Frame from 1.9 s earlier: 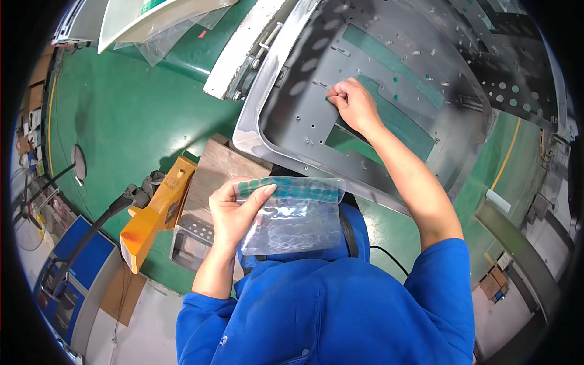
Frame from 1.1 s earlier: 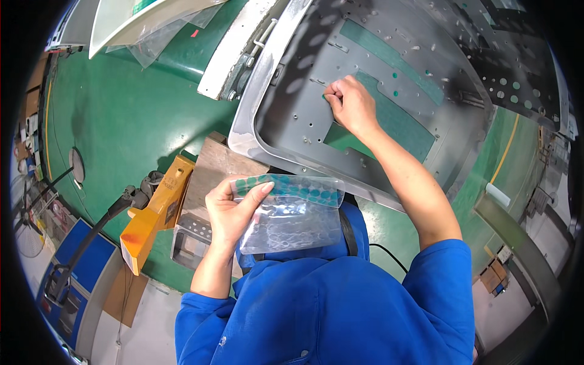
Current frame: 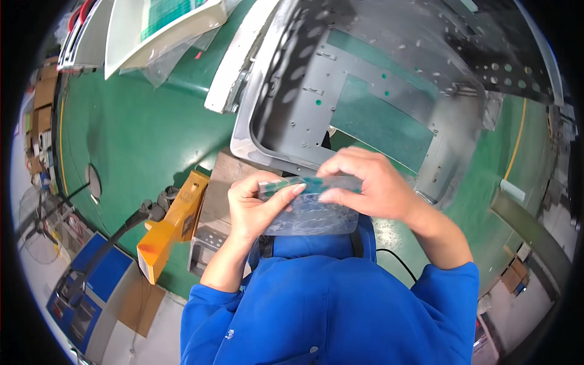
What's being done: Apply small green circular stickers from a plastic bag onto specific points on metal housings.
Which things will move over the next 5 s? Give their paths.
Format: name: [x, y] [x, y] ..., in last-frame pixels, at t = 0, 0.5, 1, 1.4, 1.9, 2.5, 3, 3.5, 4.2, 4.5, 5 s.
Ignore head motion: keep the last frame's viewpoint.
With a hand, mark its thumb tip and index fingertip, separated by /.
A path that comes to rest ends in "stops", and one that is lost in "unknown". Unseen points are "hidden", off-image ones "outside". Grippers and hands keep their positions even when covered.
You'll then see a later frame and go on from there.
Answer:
clear plastic bag with green sticker sheet: [308, 204] [348, 210] [303, 202] [301, 207] [302, 206] [307, 206] [309, 205] [304, 198] [449, 109] [427, 116] [394, 104]
left hand: [296, 189]/[288, 186] [330, 189]/[327, 186] [270, 183]/[264, 179] [266, 188]/[260, 186] [267, 192]/[262, 185] [274, 191]/[268, 185] [276, 192]/[270, 184] [267, 177]/[260, 177] [442, 74]/[441, 63] [423, 72]/[417, 62] [399, 76]/[390, 71]
right hand: [330, 191]/[327, 176] [366, 184]/[365, 179] [365, 160]/[364, 159] [364, 159]/[363, 159] [363, 159]/[363, 157] [362, 160]/[362, 157] [362, 160]/[363, 151] [353, 162]/[359, 155] [473, 121]/[479, 105] [453, 129]/[459, 119] [426, 139]/[431, 132]

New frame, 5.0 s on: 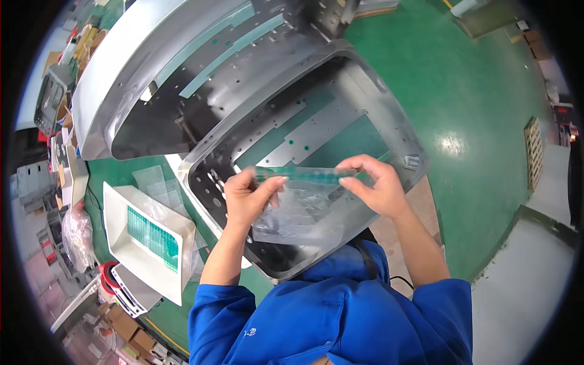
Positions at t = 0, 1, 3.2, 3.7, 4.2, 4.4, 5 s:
clear plastic bag with green sticker sheet: [299, 199] [310, 199] [300, 195] [294, 196] [240, 244] [211, 265] [210, 310]
gray metal housing: [303, 160] [303, 160] [303, 160] [303, 160] [303, 160] [303, 160] [317, 201]
green round sticker: hidden [323, 157] [379, 132] [379, 133] [378, 135] [378, 135] hidden
left hand: [281, 179]/[275, 183] [298, 180]/[299, 177] [280, 180]/[279, 179] [264, 181]/[264, 181] [195, 246]/[195, 244] [165, 275]/[164, 272] [186, 317]/[182, 309]
right hand: [342, 180]/[340, 167] [330, 163]/[331, 161] [380, 134]/[381, 132] [372, 148]/[381, 134] [343, 178]/[346, 166] [349, 220]/[352, 208] [344, 265]/[364, 250]

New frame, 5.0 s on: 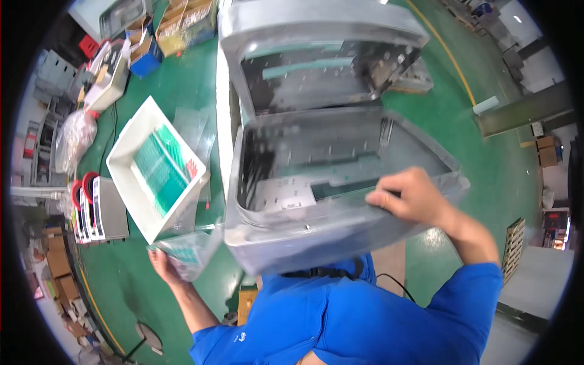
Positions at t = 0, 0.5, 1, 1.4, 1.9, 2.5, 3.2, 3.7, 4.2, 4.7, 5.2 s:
clear plastic bag with green sticker sheet: [187, 253] [209, 189] [198, 203] [198, 224] [227, 180] [360, 161] [346, 164] stops
gray metal housing: [338, 187] [323, 121] [313, 139] [322, 151] [329, 180] [331, 163] stops
green round sticker: hidden hidden hidden hidden hidden hidden [334, 139] [339, 101] stops
left hand: [159, 246]/[158, 238] [225, 147]/[204, 137] [210, 166]/[202, 153] [219, 172]/[223, 161] [233, 175]/[243, 167] [343, 158]/[341, 154] [330, 152]/[329, 148] [321, 150]/[320, 150] [321, 151]/[319, 152] [321, 150]/[320, 152] [320, 160]/[317, 159]
right hand: [372, 199]/[383, 201] [431, 123]/[421, 119] unknown

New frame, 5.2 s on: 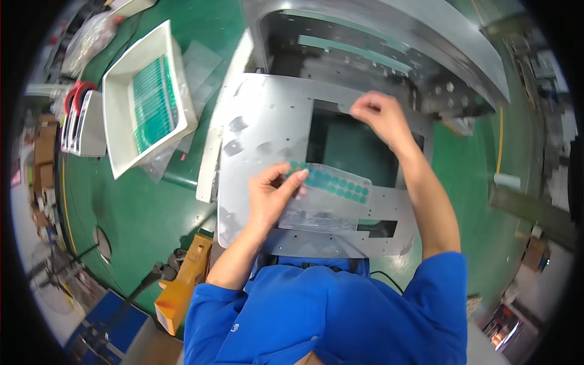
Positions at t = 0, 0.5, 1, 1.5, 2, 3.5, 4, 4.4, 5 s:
clear plastic bag with green sticker sheet: [327, 195] [299, 221] [300, 208] [302, 208] [301, 208] [357, 232] [359, 232] [357, 234] [329, 242]
green round sticker: hidden [272, 203] [283, 144] [283, 141] [283, 141] hidden hidden [286, 141] [286, 141]
left hand: [305, 175]/[303, 170] [276, 204]/[280, 196] [270, 189]/[273, 184] [271, 188]/[274, 183] [270, 188]/[273, 183] [351, 199]/[350, 200] [352, 199]/[350, 201] [353, 201]/[350, 206] [303, 235]/[298, 233]
right hand: [352, 115]/[356, 107] [289, 199]/[287, 194] [296, 141]/[297, 138] [295, 137]/[296, 137] [295, 138]/[298, 135] [417, 163]/[418, 161] [416, 162]/[416, 161] [416, 162]/[418, 159] [345, 250]/[345, 235]

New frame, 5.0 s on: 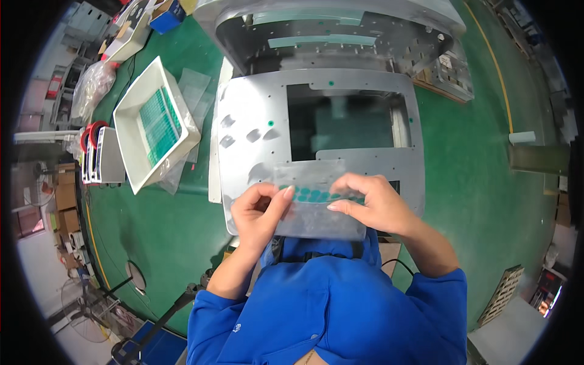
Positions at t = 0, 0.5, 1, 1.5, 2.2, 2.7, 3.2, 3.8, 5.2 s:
clear plastic bag with green sticker sheet: [318, 199] [295, 234] [301, 240] [322, 249] [327, 231] [325, 231] [325, 231] [326, 231] [332, 241]
green round sticker: hidden hidden hidden hidden [335, 177] [344, 154] [344, 156] stops
left hand: [289, 194]/[285, 193] [282, 234]/[276, 228] [286, 239]/[284, 234] [307, 239]/[306, 236] [307, 213]/[304, 211] [307, 212]/[304, 210] [306, 212]/[304, 210] [306, 211]/[304, 209] [317, 226]/[314, 223]
right hand: [336, 206]/[336, 193] [310, 238]/[310, 231] [312, 238]/[311, 231] [325, 238]/[324, 229] [343, 181]/[343, 179] [348, 153]/[348, 152] [348, 155]/[348, 153] [347, 153]/[348, 153] [329, 223]/[329, 217]

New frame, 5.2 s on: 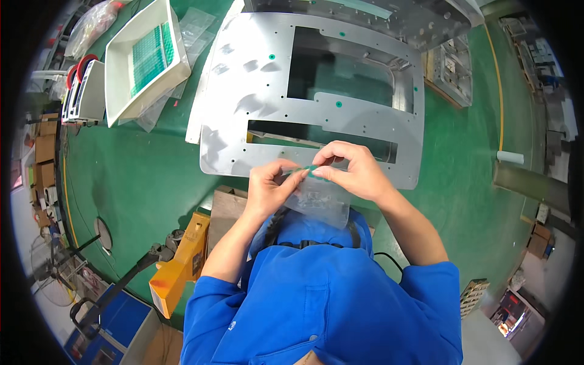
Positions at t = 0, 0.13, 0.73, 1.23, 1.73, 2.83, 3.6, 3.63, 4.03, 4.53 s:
clear plastic bag with green sticker sheet: [319, 193] [318, 197] [310, 185] [311, 186] [312, 184] [330, 205] [329, 211] [329, 211] [328, 210] [323, 208]
green round sticker: [311, 169] [311, 168] [320, 141] [328, 122] stops
green round sticker: hidden hidden hidden hidden hidden [337, 182] [359, 161] [359, 161] [357, 160] [353, 161]
left hand: [304, 173]/[301, 170] [305, 173]/[301, 172] [298, 156]/[292, 160] [298, 158]/[292, 162] [298, 157]/[292, 162] [318, 183]/[313, 183] [318, 189]/[313, 187] [317, 189]/[313, 187] [315, 187]/[310, 187] [306, 185]/[303, 184]
right hand: [319, 171]/[319, 163] [318, 170]/[320, 165] [328, 145]/[329, 141] [335, 121]/[336, 120] [333, 121]/[336, 121] [341, 187]/[342, 177] [367, 163]/[367, 162] [367, 162]/[367, 162] [364, 161]/[366, 161] [360, 162]/[366, 156]

